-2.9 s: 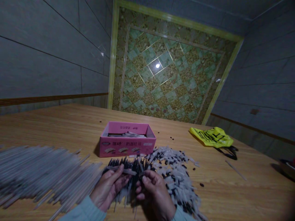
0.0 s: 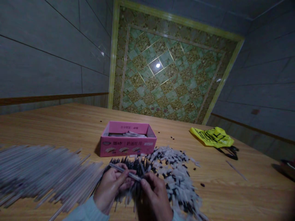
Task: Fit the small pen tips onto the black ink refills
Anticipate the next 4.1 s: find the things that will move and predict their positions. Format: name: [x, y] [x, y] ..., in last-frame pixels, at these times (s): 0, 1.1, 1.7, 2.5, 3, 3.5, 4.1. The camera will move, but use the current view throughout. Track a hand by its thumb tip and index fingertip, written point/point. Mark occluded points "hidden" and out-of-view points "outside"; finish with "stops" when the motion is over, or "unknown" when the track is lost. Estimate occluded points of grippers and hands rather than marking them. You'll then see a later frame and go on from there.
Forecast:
translucent pen barrel: [124, 171] [124, 169] [124, 170] [137, 179] [135, 182] [135, 181] [146, 157]
left hand: [132, 170]/[126, 169] [128, 166]/[130, 164] [127, 165]/[130, 165] [139, 181]/[142, 183] [137, 181]/[138, 189] [136, 182]/[139, 192] [97, 170]/[93, 172]
right hand: [143, 179]/[143, 190] [151, 182]/[150, 180] [149, 188]/[144, 190] unknown

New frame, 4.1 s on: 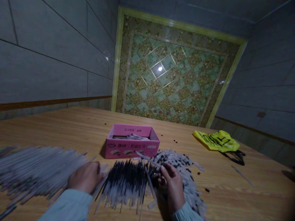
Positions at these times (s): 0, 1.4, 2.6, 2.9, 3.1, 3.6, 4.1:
translucent pen barrel: hidden [126, 169] [122, 166] [122, 166] [122, 166] [121, 165] [124, 168]
left hand: [103, 172]/[99, 174] [130, 166]/[127, 163] [126, 164]/[122, 162] [126, 164]/[122, 162] [126, 163]/[122, 161] [124, 163]/[122, 162] [126, 167]/[128, 163]
right hand: [162, 166]/[163, 164] [164, 186]/[160, 183] [138, 200]/[135, 197] [136, 202]/[137, 201] [135, 206]/[136, 204] [140, 199]/[136, 197] [167, 172]/[167, 167]

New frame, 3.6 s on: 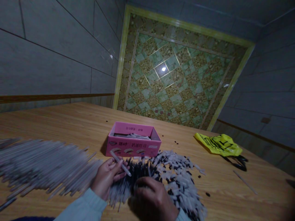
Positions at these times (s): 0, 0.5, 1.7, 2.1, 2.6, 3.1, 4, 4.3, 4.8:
translucent pen barrel: [121, 163] [124, 166] [125, 167] [128, 169] [130, 174] [134, 177] [136, 181] stops
left hand: [124, 161]/[122, 160] [126, 165]/[129, 161] [127, 171]/[134, 161] [127, 171]/[135, 164] [126, 175]/[136, 170] [124, 184]/[139, 177] [126, 185]/[140, 179] stops
right hand: [139, 199]/[135, 196] [169, 172]/[169, 168] [161, 177]/[158, 177] [164, 186]/[161, 185] [154, 180]/[153, 178] [152, 180]/[152, 176] [152, 177]/[152, 188] [151, 180]/[150, 180] [152, 178]/[153, 189]

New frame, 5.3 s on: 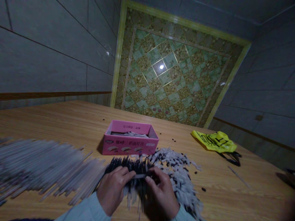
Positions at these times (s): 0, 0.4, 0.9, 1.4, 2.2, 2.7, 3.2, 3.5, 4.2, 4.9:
translucent pen barrel: [132, 177] [125, 168] [123, 167] [124, 167] [121, 170] [118, 172] [117, 170] [117, 172] [120, 175] [119, 178]
left hand: [123, 182]/[138, 176] [127, 171]/[133, 165] [127, 163]/[123, 162] [129, 165]/[124, 162] [125, 171]/[122, 166] [125, 171]/[118, 168] [124, 169]/[117, 167] [122, 171]/[117, 169] [126, 173]/[119, 173] [129, 174]/[119, 179]

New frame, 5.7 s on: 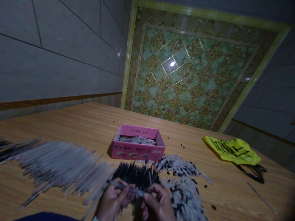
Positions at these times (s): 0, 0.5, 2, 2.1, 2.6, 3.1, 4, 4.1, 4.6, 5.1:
translucent pen barrel: [125, 188] [150, 153] hidden hidden hidden hidden hidden hidden hidden hidden
left hand: [134, 186]/[125, 187] [120, 176]/[119, 173] [121, 179]/[121, 175] [121, 179]/[122, 176] [123, 177]/[124, 175] [124, 177]/[125, 176] [128, 181]/[128, 181] stops
right hand: [146, 194]/[148, 197] [154, 157]/[155, 158] [168, 189]/[165, 187] [168, 189]/[165, 186] [166, 189]/[163, 185] [160, 190]/[155, 187] [159, 186]/[156, 185] [162, 183]/[160, 182] [167, 182]/[164, 181] [165, 183]/[163, 185]

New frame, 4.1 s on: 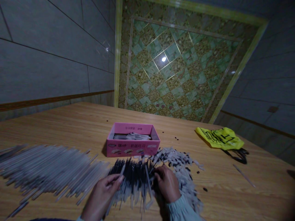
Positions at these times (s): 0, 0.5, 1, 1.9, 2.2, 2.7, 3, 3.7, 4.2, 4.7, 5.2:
translucent pen barrel: [118, 185] [117, 183] [117, 184] [118, 182] [118, 182] [115, 180] [112, 177] [122, 181] [117, 176] stops
black ink refill: hidden hidden hidden hidden hidden [146, 165] [132, 185] [137, 186] hidden hidden hidden
left hand: [124, 177]/[125, 177] [122, 178]/[124, 174] [122, 178]/[125, 175] [125, 179]/[125, 175] [123, 178]/[125, 175] [117, 173]/[116, 172] [111, 177]/[112, 174] [120, 182]/[121, 177] [116, 179]/[117, 173] stops
right hand: [158, 175]/[156, 174] [163, 173]/[161, 173] [162, 175]/[159, 176] [153, 171]/[149, 170] [151, 172]/[149, 171] [149, 163]/[147, 163] [150, 184]/[149, 184] [136, 190]/[133, 188] [162, 173]/[158, 171] [160, 179]/[157, 176] [158, 184]/[156, 181]

